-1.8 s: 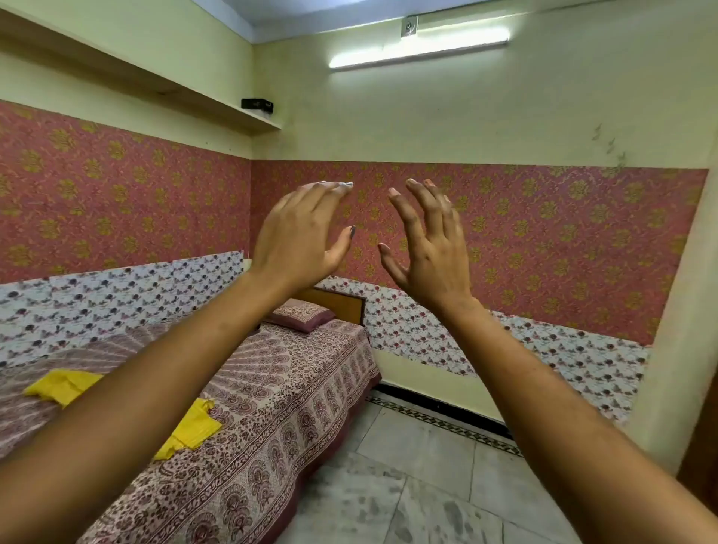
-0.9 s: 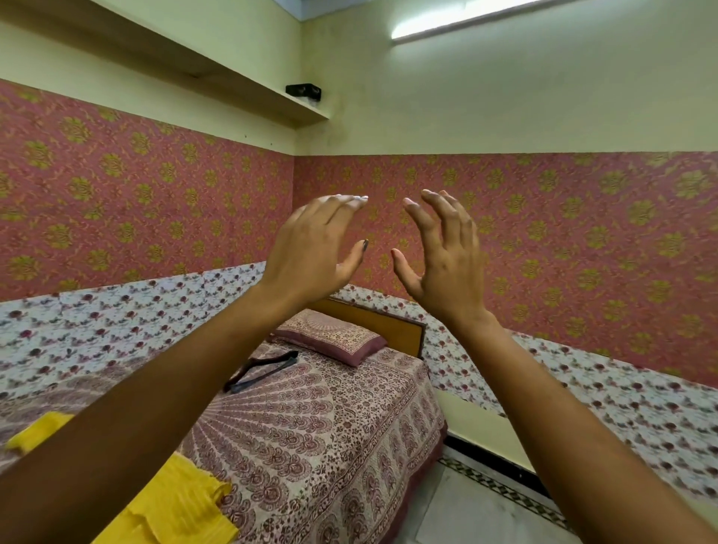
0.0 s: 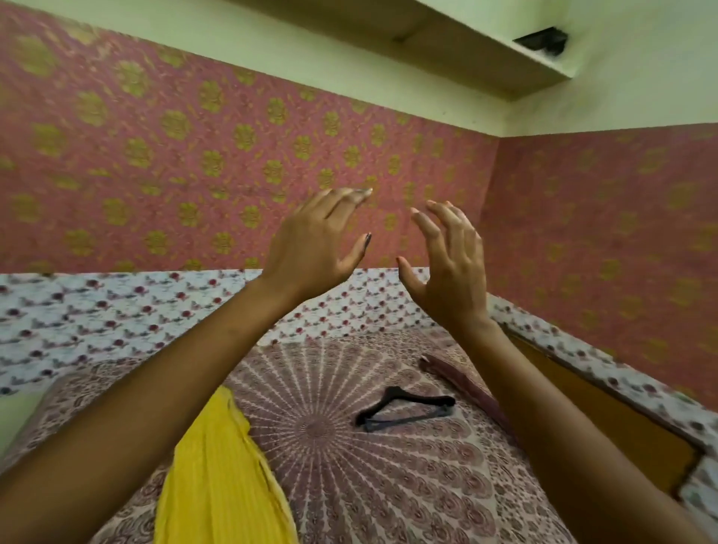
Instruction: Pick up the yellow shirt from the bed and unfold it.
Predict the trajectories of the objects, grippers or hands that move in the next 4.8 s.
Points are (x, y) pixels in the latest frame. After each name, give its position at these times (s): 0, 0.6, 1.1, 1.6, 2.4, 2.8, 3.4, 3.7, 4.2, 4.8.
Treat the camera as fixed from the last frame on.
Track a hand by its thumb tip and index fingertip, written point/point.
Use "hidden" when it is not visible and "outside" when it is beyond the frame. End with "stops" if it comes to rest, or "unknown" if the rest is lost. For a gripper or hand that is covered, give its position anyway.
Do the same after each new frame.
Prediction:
yellow striped shirt: (222, 494) (222, 494) (222, 494) (231, 501) (233, 445) (254, 399) (318, 365) (366, 361) (405, 324) (430, 327)
left hand: (370, 232)/(367, 189) (254, 311)/(249, 288) (226, 383)/(214, 381) (234, 424)/(232, 410) (249, 339)/(234, 350) (270, 307)/(274, 305) (298, 268)/(294, 251) (300, 268)/(296, 265) (356, 260)/(344, 240) (377, 232)/(387, 227)
right hand: (400, 253)/(416, 208) (282, 315)/(283, 288) (261, 390)/(260, 370) (253, 421)/(252, 415) (249, 361)/(247, 358) (285, 337)/(292, 310) (349, 299)/(355, 304) (392, 266)/(392, 273) (435, 226)/(435, 236) (410, 234)/(422, 232)

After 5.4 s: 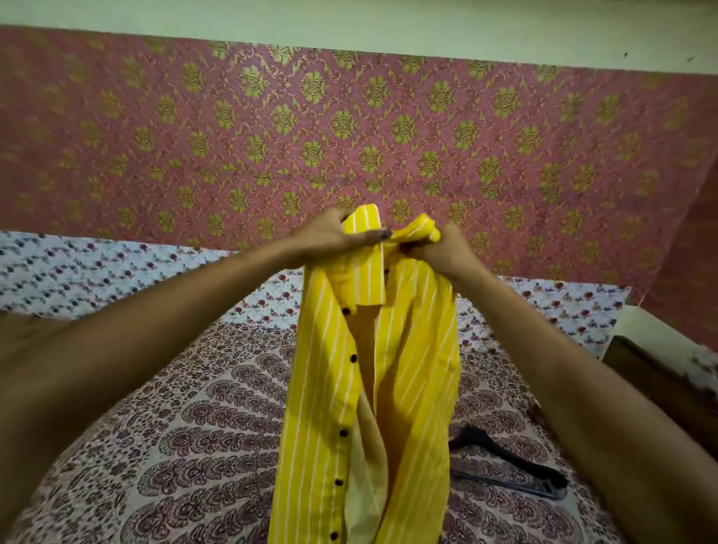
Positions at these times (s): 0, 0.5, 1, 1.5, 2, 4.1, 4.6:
yellow striped shirt: (376, 387) (371, 385) (351, 384) (343, 381) (345, 382) (337, 447) (334, 472)
left hand: (384, 230)/(368, 236) (369, 205)/(341, 229) (360, 189)/(344, 213) (300, 222)/(296, 239) (311, 235)/(307, 227) unknown
right hand: (401, 250)/(406, 242) (366, 251)/(373, 241) (341, 260)/(347, 240) (383, 245)/(395, 227) (389, 264)/(391, 257) (371, 367)/(384, 356) unknown

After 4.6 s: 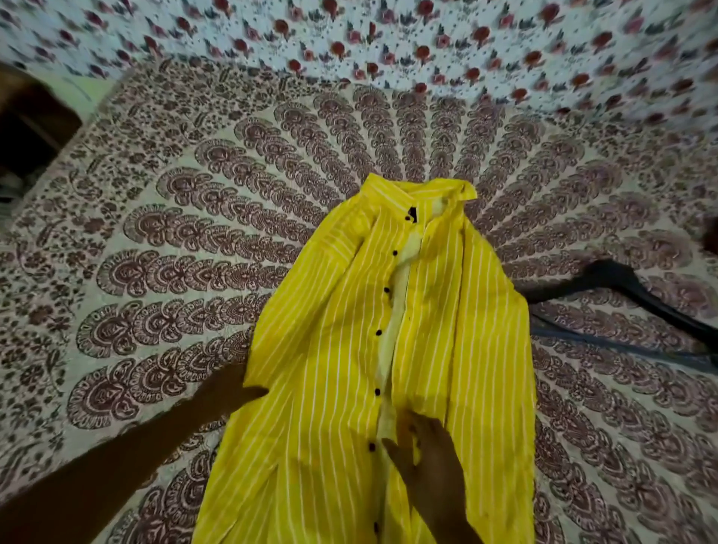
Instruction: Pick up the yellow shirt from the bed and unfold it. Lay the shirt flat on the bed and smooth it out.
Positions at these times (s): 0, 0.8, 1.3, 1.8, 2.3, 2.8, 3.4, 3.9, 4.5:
yellow striped shirt: (386, 371) (373, 407) (361, 429) (346, 424) (334, 431) (337, 423) (346, 413) (368, 401) (394, 453)

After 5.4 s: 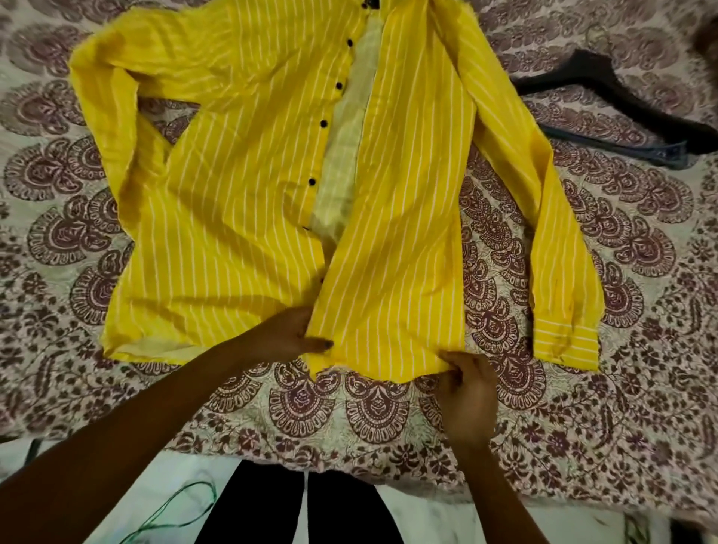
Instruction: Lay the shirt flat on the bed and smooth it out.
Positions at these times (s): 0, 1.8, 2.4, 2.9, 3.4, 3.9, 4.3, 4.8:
yellow striped shirt: (320, 185) (319, 195) (311, 199) (312, 200) (313, 205) (306, 209) (310, 206) (333, 194)
left hand: (343, 347)/(345, 321) (234, 379)/(239, 352) (224, 320)/(230, 317) (266, 380)/(279, 360) (256, 386)/(282, 364) (268, 403)/(289, 393) (166, 330)/(152, 296) (82, 320)/(82, 323)
right hand: (450, 371)/(439, 353) (421, 394)/(433, 356) (359, 383)/(359, 372) (339, 381)/(349, 381) (362, 374)/(361, 384) (298, 398)/(299, 388) (453, 373)/(482, 369) unknown

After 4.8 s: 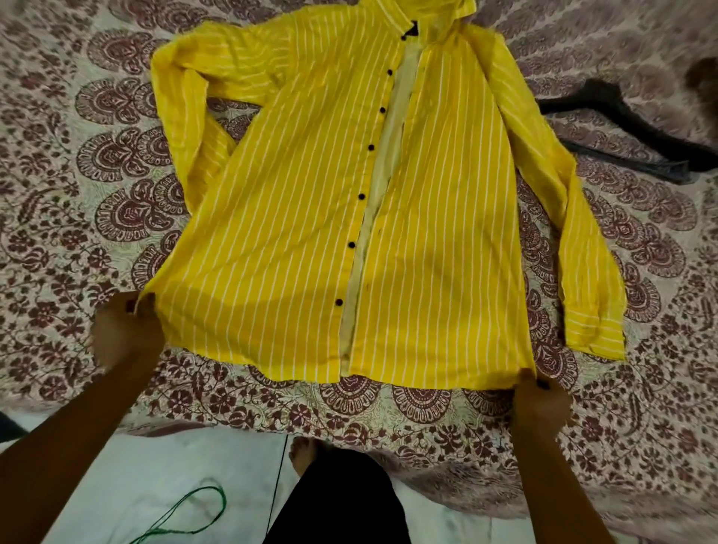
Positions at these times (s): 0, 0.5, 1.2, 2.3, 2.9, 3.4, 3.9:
yellow striped shirt: (368, 196) (371, 223) (371, 223) (362, 214) (364, 228) (367, 212) (366, 203)
left hand: (148, 292)/(142, 297) (253, 225)/(249, 191) (430, 72)/(435, 67) (417, 64)/(415, 48) (412, 126)/(418, 110) (360, 222)/(367, 198) (342, 277)/(350, 268)

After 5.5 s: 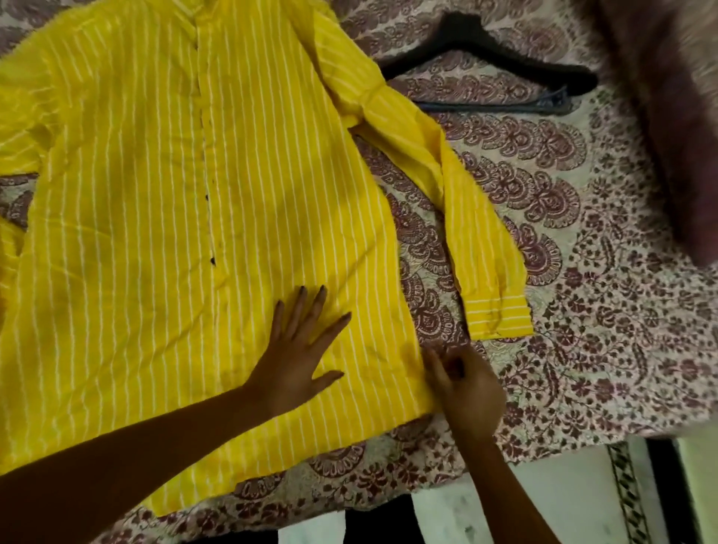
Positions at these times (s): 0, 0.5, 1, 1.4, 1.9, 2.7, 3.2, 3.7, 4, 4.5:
yellow striped shirt: (213, 230) (239, 237) (237, 217) (249, 190) (250, 185) (231, 227) (231, 227) (108, 219) (135, 216) (196, 218)
left hand: (345, 370)/(346, 310) (411, 237)/(409, 196) (389, 164)/(369, 149) (404, 135)/(384, 107) (404, 159)/(417, 137) (305, 168)/(314, 149) outside outside outside (223, 133)/(249, 125)
right hand: (431, 348)/(445, 354) (637, 217)/(624, 215) (633, 184)/(637, 184) (527, 181)/(528, 173) (535, 167)/(545, 145) (392, 200)/(407, 163) (53, 276)/(61, 232) outside outside (272, 164)/(274, 137)

